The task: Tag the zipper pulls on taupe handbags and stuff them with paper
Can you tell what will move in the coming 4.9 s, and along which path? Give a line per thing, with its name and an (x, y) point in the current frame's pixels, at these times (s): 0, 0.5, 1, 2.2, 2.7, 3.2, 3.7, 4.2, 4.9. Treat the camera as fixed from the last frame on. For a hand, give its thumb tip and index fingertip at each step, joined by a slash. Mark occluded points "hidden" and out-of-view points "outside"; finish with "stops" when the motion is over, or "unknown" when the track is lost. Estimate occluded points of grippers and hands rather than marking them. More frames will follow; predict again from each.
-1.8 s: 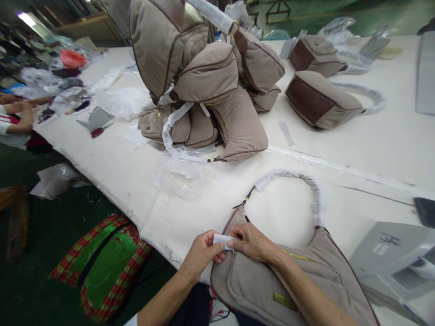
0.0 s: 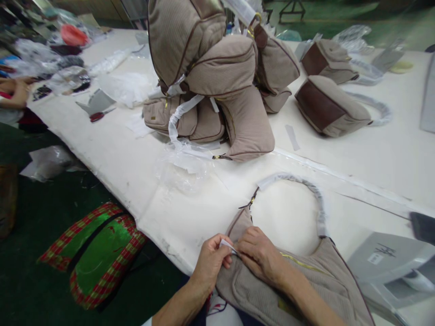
taupe handbag with wrapped handle: (296, 288) (297, 288) (298, 294) hidden hidden (270, 251) (280, 256) (267, 249) (267, 251)
small white paper strip: (228, 245) (226, 247) (225, 260) hidden hidden (227, 229) (229, 228) (223, 228) (226, 224)
piece of clear tape: hidden hidden hidden hidden outside (369, 313) (242, 235) (228, 226) hidden
left hand: (231, 249)/(233, 248) (228, 250)/(228, 247) (235, 257)/(230, 259) unknown
right hand: (239, 252)/(242, 260) (238, 253)/(234, 256) (241, 262)/(235, 262) outside outside outside (241, 236)/(248, 245) (228, 227)/(233, 232) (227, 218)/(233, 235)

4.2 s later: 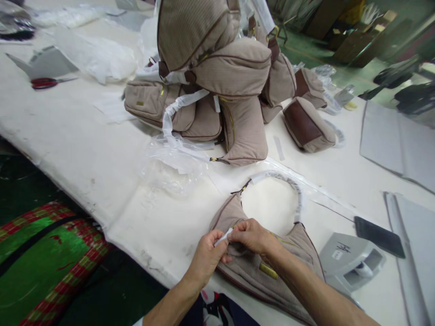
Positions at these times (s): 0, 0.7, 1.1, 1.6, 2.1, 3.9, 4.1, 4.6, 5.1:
taupe handbag with wrapped handle: (271, 258) (273, 261) (276, 261) (277, 264) (277, 261) (270, 261) (266, 261) (261, 259) (262, 258)
small white paper strip: (224, 237) (229, 233) (226, 236) (222, 238) (221, 235) (214, 246) (211, 245) stops
left hand: (230, 238)/(227, 244) (232, 232)/(230, 237) (225, 236)/(228, 239) (222, 238)/(224, 241) (220, 236)/(223, 239) (217, 250)/(209, 260) (216, 251)/(209, 262) (210, 249)/(208, 239) (207, 256)/(211, 240)
right hand: (230, 236)/(235, 242) (230, 227)/(235, 244) (230, 238)/(229, 247) (228, 238)/(225, 249) (228, 236)/(223, 240) (221, 248)/(217, 257) (212, 246)/(213, 260) (213, 244)/(212, 254) (213, 239)/(209, 262)

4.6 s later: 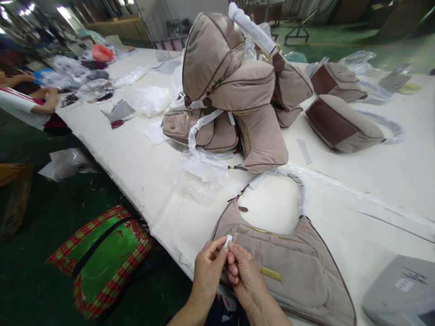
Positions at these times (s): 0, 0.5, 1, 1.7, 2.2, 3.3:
taupe handbag with wrapped handle: (281, 264) (282, 263) (282, 264) (279, 264) (277, 273) (278, 264)
small white paper strip: (227, 242) (227, 242) (225, 248) (217, 249) (230, 239) hidden
left hand: (229, 248)/(227, 239) (227, 254)/(230, 240) (222, 245)/(223, 236) (218, 237)/(221, 244) (232, 236)/(227, 243) (274, 201)/(275, 200)
right hand: (230, 242)/(231, 252) (230, 237)/(228, 259) (228, 240)/(226, 252) (260, 241)/(263, 230) (279, 239)/(284, 247) (288, 228)/(279, 235)

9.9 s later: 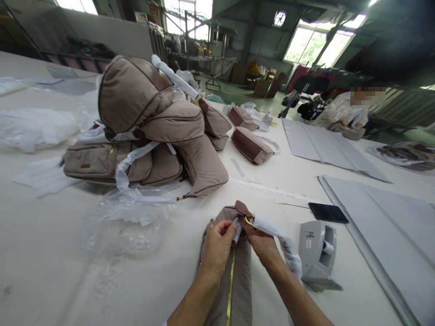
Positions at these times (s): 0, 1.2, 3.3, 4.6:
taupe handbag with wrapped handle: (230, 281) (238, 274) (235, 277) (233, 266)
small white paper strip: (237, 229) (231, 227) (227, 230) (220, 222)
left hand: (237, 222)/(238, 228) (235, 228)/(233, 227) (234, 232)/(220, 219) (226, 219)/(221, 219)
right hand: (243, 221)/(237, 222) (240, 222)/(239, 223) (233, 227)/(232, 227) (227, 221)/(224, 220)

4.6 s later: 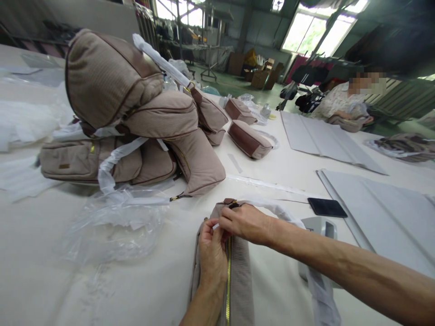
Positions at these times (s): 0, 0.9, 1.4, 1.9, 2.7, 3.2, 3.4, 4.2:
taupe handbag with wrapped handle: (231, 276) (231, 274) (228, 270) (227, 270) (241, 271) (250, 269) (248, 270) (243, 274)
small white paper strip: (217, 225) (222, 228) (219, 230) (224, 224) (223, 233) (230, 233) (230, 234) (227, 231)
piece of clear tape: hidden hidden hidden hidden hidden hidden (335, 274) (326, 296)
left hand: (223, 222)/(218, 222) (227, 227)/(221, 225) (214, 222)/(218, 223) (227, 226)/(226, 231) (231, 234)/(225, 237) (235, 234)/(229, 235) stops
right hand: (224, 225)/(220, 223) (235, 235)/(235, 235) (233, 233)/(230, 233) (237, 230)/(229, 230) (375, 253)/(368, 249) (339, 273)/(339, 276) (343, 276)/(346, 280) (333, 294)/(344, 307)

